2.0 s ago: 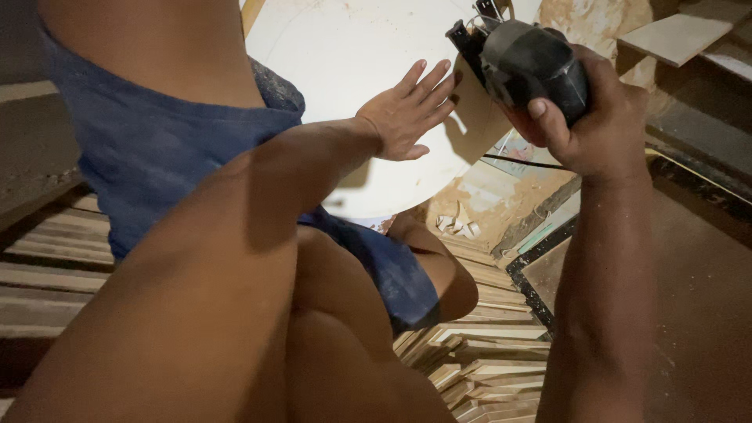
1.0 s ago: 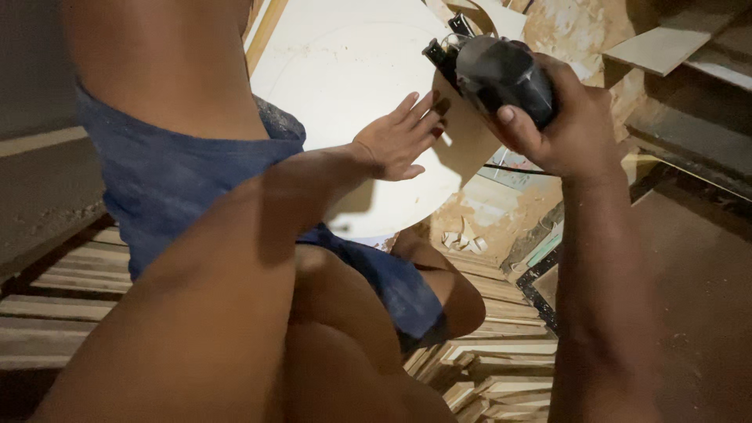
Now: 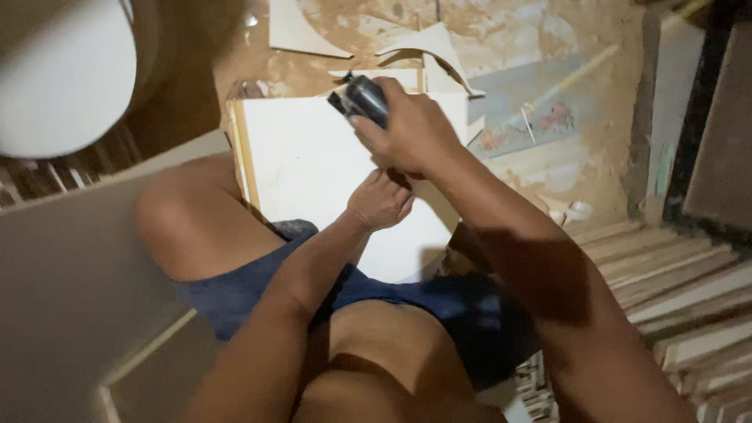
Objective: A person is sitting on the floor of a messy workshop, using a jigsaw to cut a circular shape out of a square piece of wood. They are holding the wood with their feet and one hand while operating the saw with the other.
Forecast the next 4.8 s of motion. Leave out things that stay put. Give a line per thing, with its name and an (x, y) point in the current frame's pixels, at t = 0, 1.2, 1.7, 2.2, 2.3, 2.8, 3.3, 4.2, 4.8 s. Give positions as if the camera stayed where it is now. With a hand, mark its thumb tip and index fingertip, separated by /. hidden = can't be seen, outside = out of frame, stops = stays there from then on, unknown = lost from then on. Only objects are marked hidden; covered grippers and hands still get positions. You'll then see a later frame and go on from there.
black and red jigsaw: (364, 102) (547, 196) (520, 240) (480, 241) (475, 241) (467, 238) (471, 234) (467, 223) (470, 214)
white wooden board: (341, 182) (387, 187) (366, 183) (341, 178) (343, 184) (350, 200) (354, 202) (353, 197) (355, 195)
left hand: (414, 195)/(404, 192) (306, 54)/(299, 83) unknown
right hand: (357, 122)/(375, 84) (551, 215)/(582, 184) (526, 256)/(558, 237) (486, 256)/(511, 231) (481, 255)/(504, 230) (474, 255)/(496, 230) (480, 252)/(505, 229) (479, 240)/(499, 224) (479, 232)/(502, 209)

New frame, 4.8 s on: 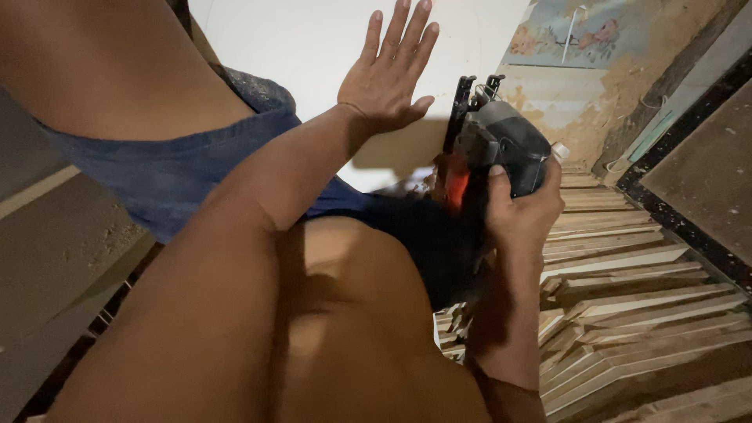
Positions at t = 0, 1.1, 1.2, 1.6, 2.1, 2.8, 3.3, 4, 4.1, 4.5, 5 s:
black and red jigsaw: (496, 143) (506, 118) (508, 114) (510, 103) (515, 93) (517, 78) (521, 62) (522, 48) (521, 45) (520, 37) (520, 26)
white wooden board: (353, 61) (349, 55) (348, 55) (349, 50) (350, 49) (357, 51) (358, 52) (356, 48) stops
right hand: (500, 170)/(535, 150) (515, 142)/(545, 117) (516, 138)/(550, 114) (520, 131)/(556, 102) (525, 121)/(567, 88) (530, 105)/(567, 66) (533, 92)/(572, 50) (534, 75)/(573, 31) (533, 74)/(573, 33) (534, 67)/(575, 17) (536, 57)/(576, 9)

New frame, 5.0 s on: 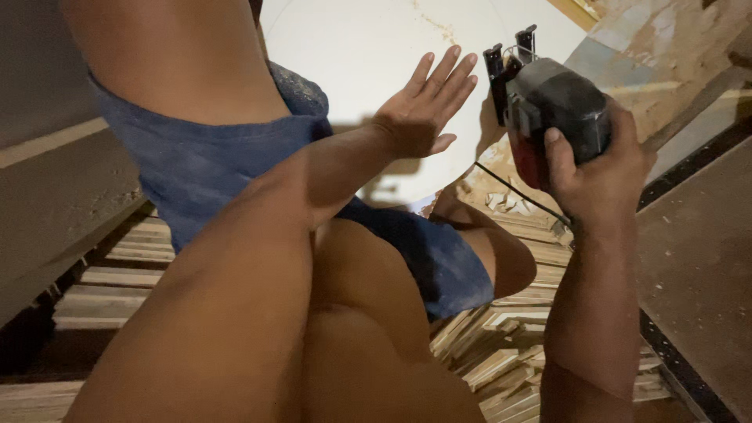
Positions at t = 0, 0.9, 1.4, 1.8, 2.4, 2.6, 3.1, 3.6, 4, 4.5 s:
black and red jigsaw: (549, 106) (550, 93) (554, 91) (552, 86) (552, 75) (553, 72) (550, 63) (550, 56) stops
right hand: (557, 134)/(596, 105) (558, 118)/(598, 84) (557, 117)/(599, 74) (560, 107)/(600, 73) (562, 97)/(599, 57) (563, 95)/(598, 50) (563, 90)/(598, 40) (564, 80)/(594, 30) (565, 75)/(597, 33) (562, 71)/(591, 24)

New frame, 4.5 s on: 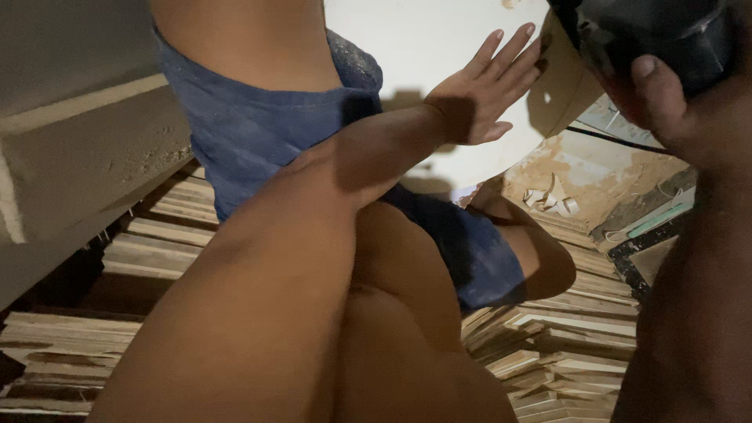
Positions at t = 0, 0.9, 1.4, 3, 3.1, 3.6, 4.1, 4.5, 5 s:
black and red jigsaw: (644, 40) (641, 27) (638, 23) outside outside outside outside outside outside
white wooden board: (452, 59) (456, 58) (462, 59) (463, 14) (471, 19) (494, 31) (491, 23) (479, 18) (449, 37)
left hand: (506, 131)/(540, 68) (507, 131)/(530, 71) (512, 130)/(533, 66) (460, 155)/(476, 156) (467, 159)/(479, 148) (484, 163)/(491, 139) (474, 155)/(493, 137) (480, 151)/(504, 134) (536, 102)/(531, 85)
right hand: (652, 61)/(700, 6) (654, 46)/outside (647, 39)/outside outside outside outside outside outside outside

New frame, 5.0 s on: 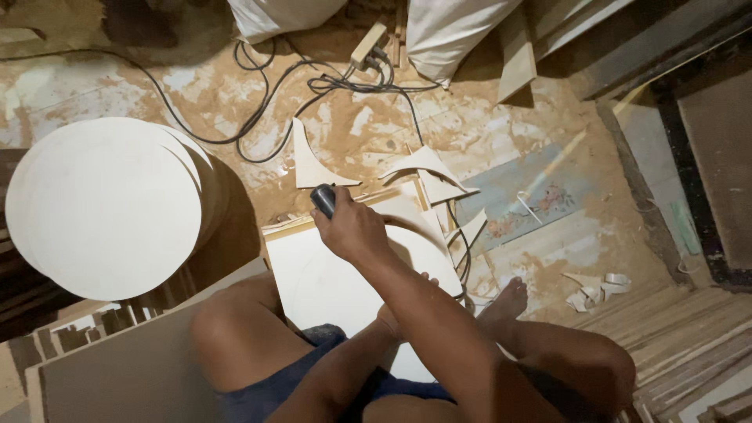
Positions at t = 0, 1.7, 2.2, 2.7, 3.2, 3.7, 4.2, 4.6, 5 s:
black and red jigsaw: (325, 202) (537, 304) (493, 322) (480, 316) (481, 311) (477, 306) (473, 300) (469, 295) (469, 291)
white wooden board: (358, 276) hidden (376, 286) (374, 298) stops
right hand: (318, 212)/(338, 195) (552, 330)/(568, 295) (501, 337)/(520, 305) (492, 329)/(510, 303) (494, 325)/(517, 300) (490, 320)/(509, 298) (486, 314)/(505, 290) (484, 309)/(497, 286) (483, 304)/(499, 280)

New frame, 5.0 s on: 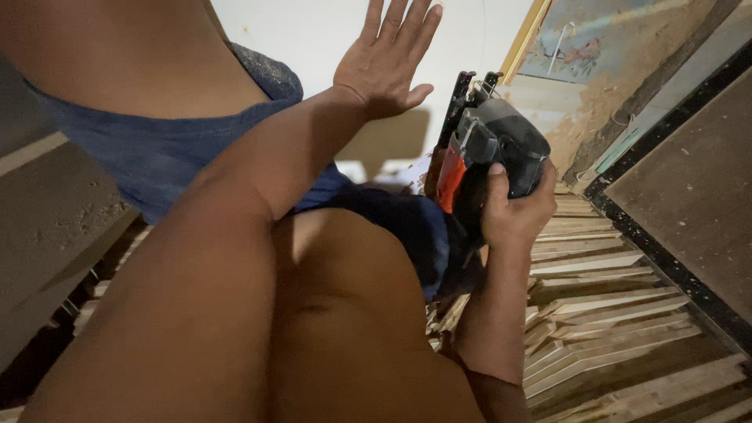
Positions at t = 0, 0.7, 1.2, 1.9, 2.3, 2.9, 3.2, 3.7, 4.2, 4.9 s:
black and red jigsaw: (491, 141) (500, 130) (503, 122) (508, 113) (511, 105) (515, 98) (516, 92) (520, 85) (522, 77) (526, 62)
white wooden board: (353, 59) (355, 54) (355, 49) (355, 38) (358, 34) (359, 29) stops
left hand: (431, 90)/(438, 10) (430, 90)/(442, 6) (431, 89)/(441, 6) (429, 89)/(440, 6) (427, 89)/(439, 8) (426, 90)/(439, 8) (442, 78)/(439, 5) (428, 84)/(441, 9) stops
right hand: (501, 168)/(534, 151) (509, 158)/(543, 139) (513, 151)/(549, 131) (516, 141)/(548, 120) (519, 134)/(559, 112) (523, 128)/(562, 104) (526, 122)/(560, 97) (530, 116)/(568, 89) (534, 106)/(572, 75) (540, 89)/(578, 53)

